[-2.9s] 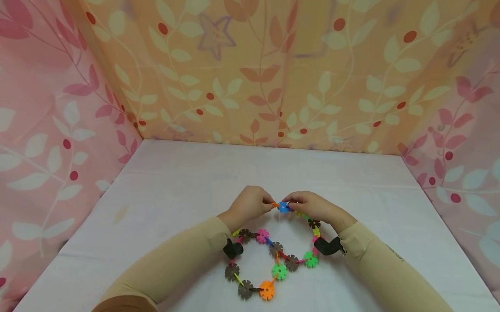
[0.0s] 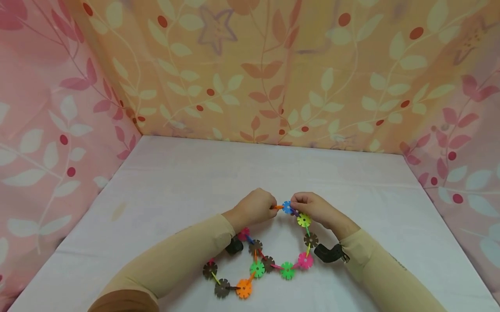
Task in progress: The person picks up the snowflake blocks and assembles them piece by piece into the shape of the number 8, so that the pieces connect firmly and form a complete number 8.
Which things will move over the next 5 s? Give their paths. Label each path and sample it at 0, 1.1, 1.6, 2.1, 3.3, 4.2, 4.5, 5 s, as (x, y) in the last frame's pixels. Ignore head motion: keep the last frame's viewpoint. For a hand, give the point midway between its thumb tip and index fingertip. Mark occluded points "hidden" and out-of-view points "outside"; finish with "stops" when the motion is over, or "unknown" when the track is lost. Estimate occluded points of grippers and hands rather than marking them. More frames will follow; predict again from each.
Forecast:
orange snowflake block: (278, 207) hidden (277, 209) (276, 209) (276, 209) (275, 210) (276, 212) (274, 218)
left hand: (273, 213) (271, 218) (274, 216) (272, 215) (274, 214) (276, 218) (262, 212) (236, 210)
right hand: (290, 209) (285, 213) (287, 211) (288, 213) (287, 212) (287, 214) (287, 215) (282, 217)

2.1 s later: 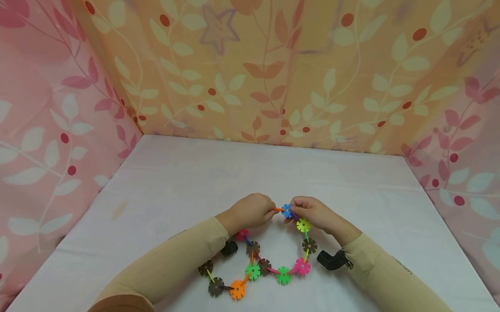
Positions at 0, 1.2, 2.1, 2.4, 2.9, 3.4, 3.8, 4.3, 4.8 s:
pink snowflake block: (239, 209) (239, 209) (239, 209) (239, 209) (239, 209) (242, 211) (261, 212) (270, 209) (273, 213)
left hand: (273, 216) (275, 214) (277, 219) (263, 213) (237, 210) (236, 211) (256, 214) (268, 210) (270, 213)
right hand: (289, 213) (288, 213) (288, 215) (288, 215) (283, 218) (282, 223) (283, 217) stops

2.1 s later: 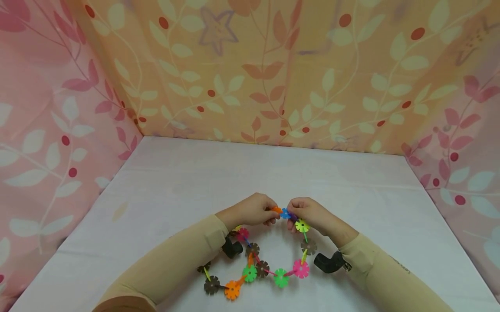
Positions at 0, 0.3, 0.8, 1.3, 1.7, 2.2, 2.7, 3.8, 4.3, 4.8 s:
pink snowflake block: (239, 210) (239, 210) (239, 210) (241, 211) (261, 213) (270, 209) (272, 213) (272, 212) stops
left hand: (277, 219) (262, 213) (237, 210) (235, 211) (256, 214) (268, 211) stops
right hand: (288, 215) (288, 216) (282, 218) (281, 223) (283, 218) (283, 216) stops

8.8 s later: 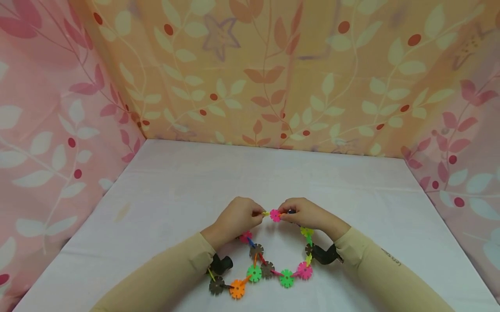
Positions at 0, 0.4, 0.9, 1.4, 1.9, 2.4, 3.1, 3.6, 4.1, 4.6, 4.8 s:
pink snowflake block: (276, 215) (276, 215) (276, 216) (277, 216) (276, 214) (276, 215) (276, 213) (275, 214) (271, 211) (275, 219) (273, 230)
yellow snowflake block: (266, 213) (266, 215) (268, 216) (268, 216) (268, 212) (269, 215) (269, 212) (270, 213) (264, 209) (267, 218) (265, 229)
left hand: (263, 218) (263, 219) (266, 219) (265, 220) (263, 220) (261, 219) (261, 218) (261, 218) (260, 214) (248, 232) (243, 254)
right hand: (278, 219) (278, 219) (278, 221) (279, 220) (278, 218) (277, 219) (276, 217) (276, 217) (268, 214) (269, 222) (267, 231)

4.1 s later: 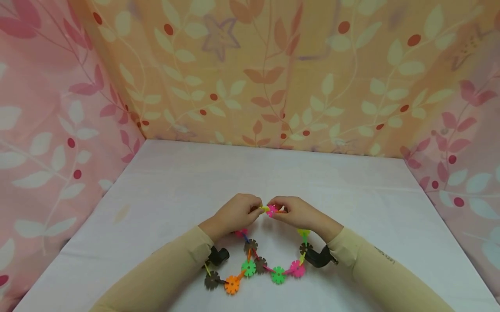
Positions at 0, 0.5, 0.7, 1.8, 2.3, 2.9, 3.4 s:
pink snowflake block: (272, 211) (276, 219) (274, 230) hidden hidden hidden hidden
yellow snowflake block: (264, 209) (267, 218) (265, 229) (264, 240) (263, 242) (262, 241) hidden
left hand: (260, 214) (249, 233) (243, 254) (254, 253) stops
right hand: (268, 214) (269, 222) (267, 231) (265, 241) stops

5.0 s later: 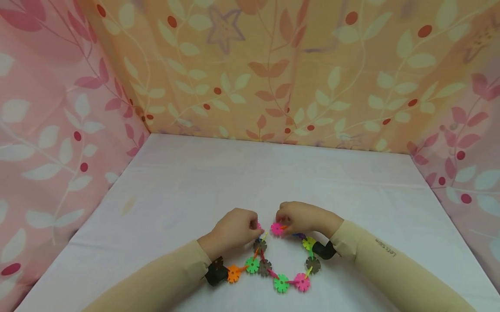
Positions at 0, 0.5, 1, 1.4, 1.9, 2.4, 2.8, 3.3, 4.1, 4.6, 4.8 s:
multicolored snowflake block figure-8 assembly: (260, 245) (261, 246) (260, 244) (257, 246) (255, 247) (252, 245) stops
right hand: (279, 231) (273, 233) (273, 230) (271, 233) (269, 239) (269, 237) (269, 234) (270, 232) (268, 235) (265, 238) (265, 238)

